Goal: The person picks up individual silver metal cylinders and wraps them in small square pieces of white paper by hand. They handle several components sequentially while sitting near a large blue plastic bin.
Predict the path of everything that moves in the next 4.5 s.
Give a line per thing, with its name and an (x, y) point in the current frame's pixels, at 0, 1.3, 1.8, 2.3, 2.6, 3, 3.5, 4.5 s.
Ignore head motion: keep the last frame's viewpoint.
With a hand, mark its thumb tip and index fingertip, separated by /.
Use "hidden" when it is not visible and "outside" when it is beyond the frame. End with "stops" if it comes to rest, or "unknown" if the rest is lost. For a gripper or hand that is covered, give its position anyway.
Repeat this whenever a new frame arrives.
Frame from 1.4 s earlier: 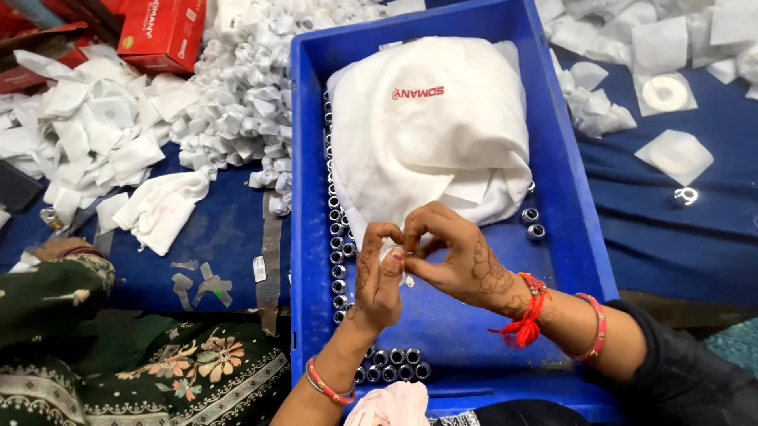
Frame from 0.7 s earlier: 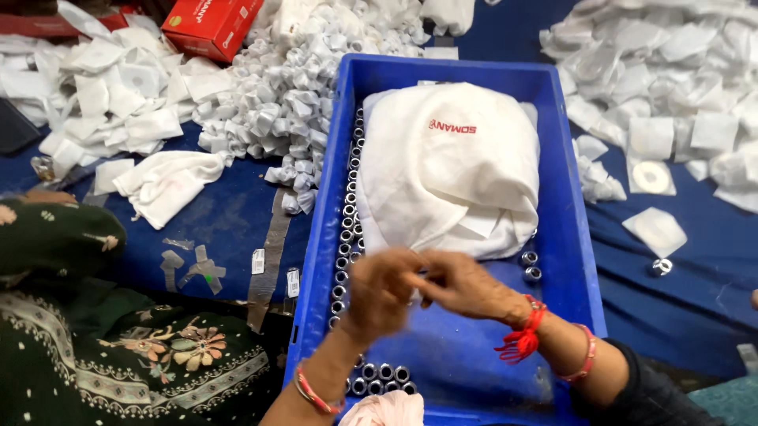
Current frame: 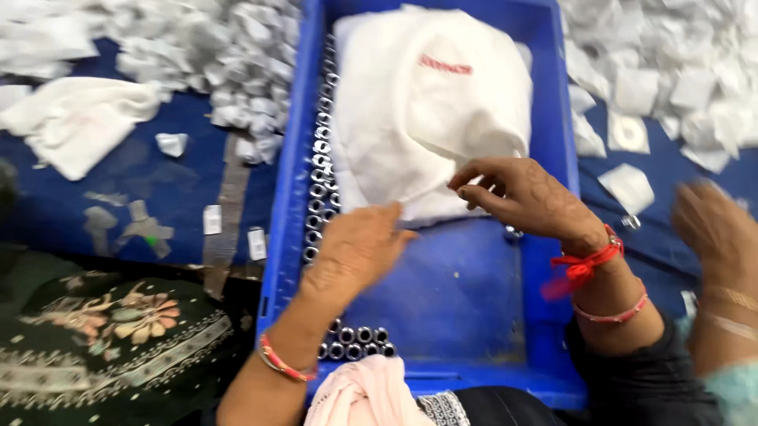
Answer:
white paper wrapper: hidden (458, 217) (444, 208) (437, 181) (425, 218) (352, 171) (303, 150) (345, 183)
left hand: (415, 238)/(401, 217) (428, 248)/(403, 210) (422, 214)/(411, 220) (385, 222)/(460, 279) (394, 195)/(419, 203) (361, 176)/(360, 168) (309, 147)/(326, 160) (337, 156)/(344, 165)
right hand: (463, 195)/(452, 182) (489, 216)/(484, 212) (450, 217)/(447, 194) (451, 174)/(423, 166) (434, 199)/(416, 181) (424, 210)/(415, 201) (346, 286)/(332, 273) (403, 247)/(402, 233)

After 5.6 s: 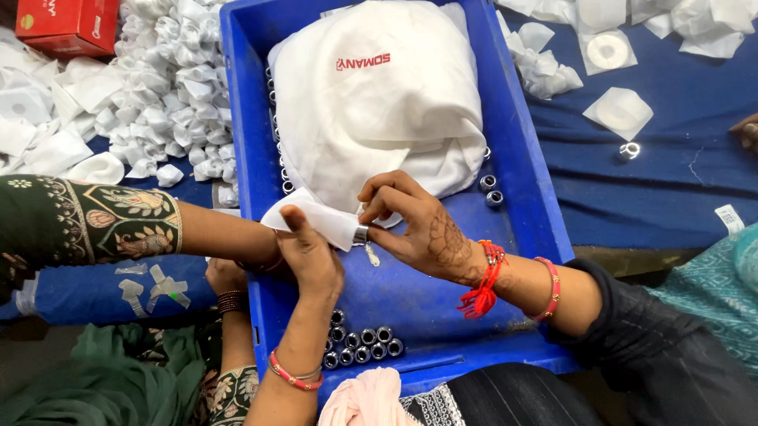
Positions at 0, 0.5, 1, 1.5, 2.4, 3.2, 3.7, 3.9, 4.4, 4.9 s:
white paper wrapper: (314, 219) (342, 220) (383, 220) (354, 224) (341, 223) (357, 239) (368, 227) hidden hidden hidden
silver metal cylinder: (359, 234) (380, 217) (410, 227) (370, 236) (341, 226) (357, 239) (368, 227) hidden hidden hidden
left hand: (286, 212)/(309, 207) (375, 235)/(334, 184) (361, 259)/(338, 182) (340, 222)/(330, 197) (348, 225)/(342, 211) (362, 244)/(360, 228) (370, 275)/(305, 208) (376, 316)/(366, 262) (397, 270)/(378, 274) (335, 221)/(329, 231)
right hand: (366, 234)/(369, 221) (375, 216)/(378, 186) (386, 216)/(403, 209) (376, 249)/(359, 218) (368, 242)/(356, 224) (375, 246)/(382, 231) (401, 189)/(360, 185) (396, 183)/(378, 160) (250, 165)/(223, 121) (403, 241)/(401, 211)

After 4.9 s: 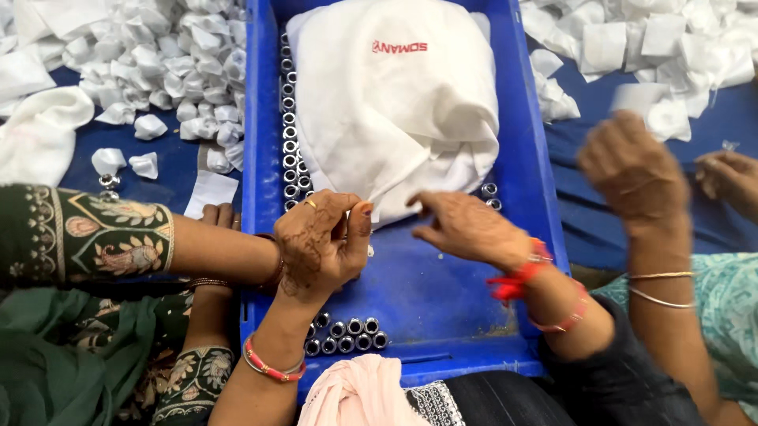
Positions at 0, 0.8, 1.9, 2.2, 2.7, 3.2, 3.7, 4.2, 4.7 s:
white paper wrapper: hidden hidden (395, 222) (382, 235) (379, 225) (356, 208) (267, 163) (262, 175) (290, 185)
left hand: (368, 198)/(359, 208) (374, 196)/(366, 201) (389, 225)/(384, 212) (389, 227)/(372, 214) (387, 225)/(384, 219) (356, 203)/(350, 189) (269, 172)/(258, 157) (258, 178)/(261, 154) (274, 168)/(279, 161)
right hand: (411, 233)/(412, 203) (384, 203)/(377, 189) (420, 194)/(422, 182) (401, 208)/(398, 197) (403, 199)/(398, 189) (383, 219)/(387, 158) (377, 185)/(362, 173) (327, 328)/(305, 326) (374, 239)/(361, 207)

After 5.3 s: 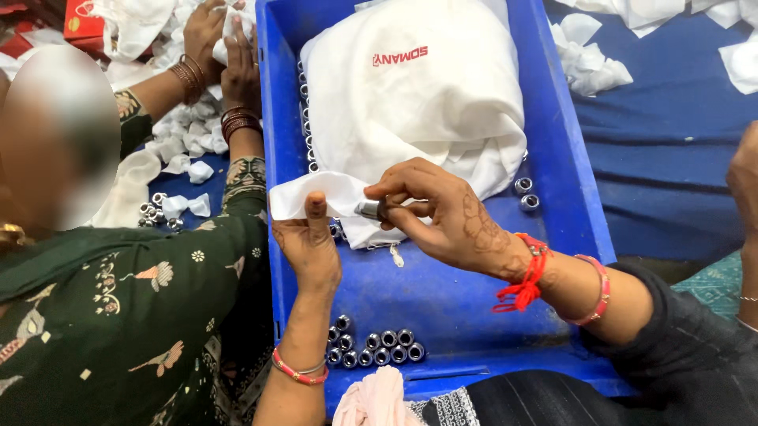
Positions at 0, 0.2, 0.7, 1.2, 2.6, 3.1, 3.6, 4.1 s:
white paper wrapper: (320, 196) (341, 214) (397, 232) (407, 227) (385, 220) (375, 219) (385, 238) (372, 225)
silver metal cylinder: (371, 209) (379, 208) (423, 223) (418, 229) (385, 220) (375, 219) (385, 238) (372, 225)
left hand: (317, 198)/(314, 188) (359, 214)/(323, 192) (430, 244)/(376, 184) (406, 228)/(396, 201) (375, 216)/(388, 219) (360, 212)/(367, 214) (377, 220)/(379, 217) (400, 230)/(344, 177)
right hand: (389, 216)/(372, 192) (392, 202)/(392, 185) (398, 230)/(401, 207) (401, 220)/(421, 205) (393, 237)/(380, 224) (385, 239)/(371, 225) (403, 242)/(398, 230) (393, 239)/(363, 197)

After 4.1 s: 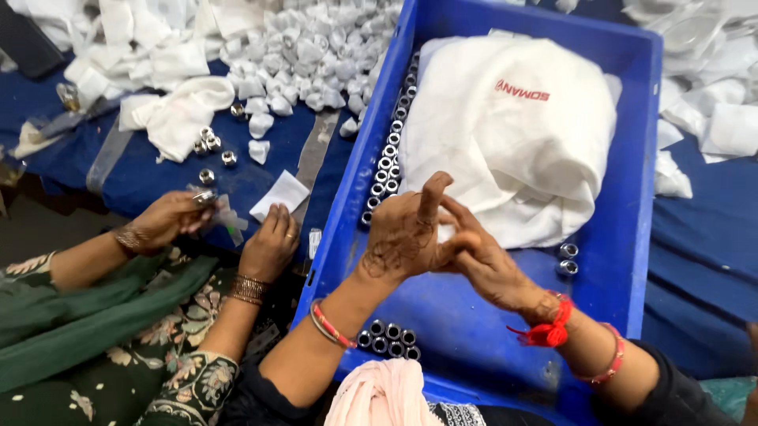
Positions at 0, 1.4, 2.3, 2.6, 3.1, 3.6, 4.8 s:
white paper wrapper: hidden hidden hidden hidden hidden (560, 230) (479, 249)
left hand: (481, 240)/(448, 174) (177, 255)/(187, 240) (466, 184)/(453, 180) (482, 205)/(467, 200) (292, 226)/(297, 212) (184, 235)/(196, 223) (177, 266)/(186, 257)
right hand: (452, 249)/(440, 200) (454, 259)/(442, 244) (522, 215)/(524, 192) (516, 227)/(518, 220) (549, 228)/(549, 223) (498, 224)/(501, 205) (491, 259)/(493, 251)

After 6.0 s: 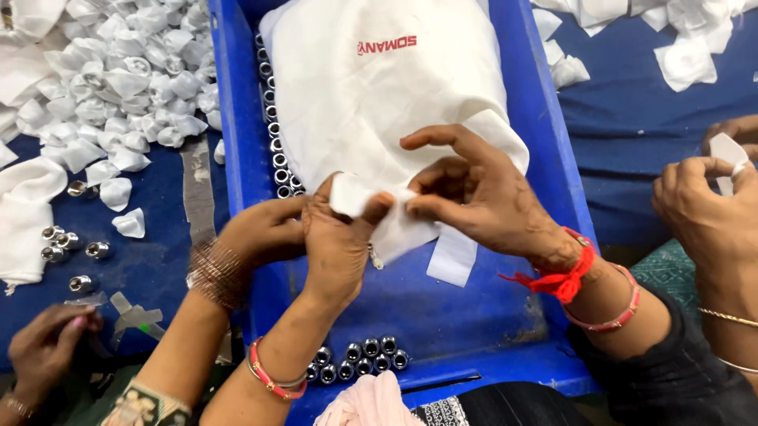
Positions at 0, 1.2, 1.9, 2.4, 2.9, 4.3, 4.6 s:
white paper wrapper: (381, 215) (338, 199) (338, 200) (370, 240) (438, 224) (375, 227) (391, 237)
silver metal cylinder: hidden (380, 318) (405, 217) (439, 227) (471, 232) (375, 227) (391, 237)
left hand: (390, 193)/(379, 189) (347, 200)/(342, 179) (345, 195)/(355, 181) (416, 246)/(403, 205) (413, 269)/(378, 186) (376, 224)/(369, 208) (404, 236)/(391, 215)
right hand: (417, 204)/(410, 144) (400, 326)/(385, 316) (423, 235)/(410, 204) (422, 218)/(436, 185) (435, 230)/(455, 212) (394, 258)/(377, 230) (412, 242)/(406, 219)

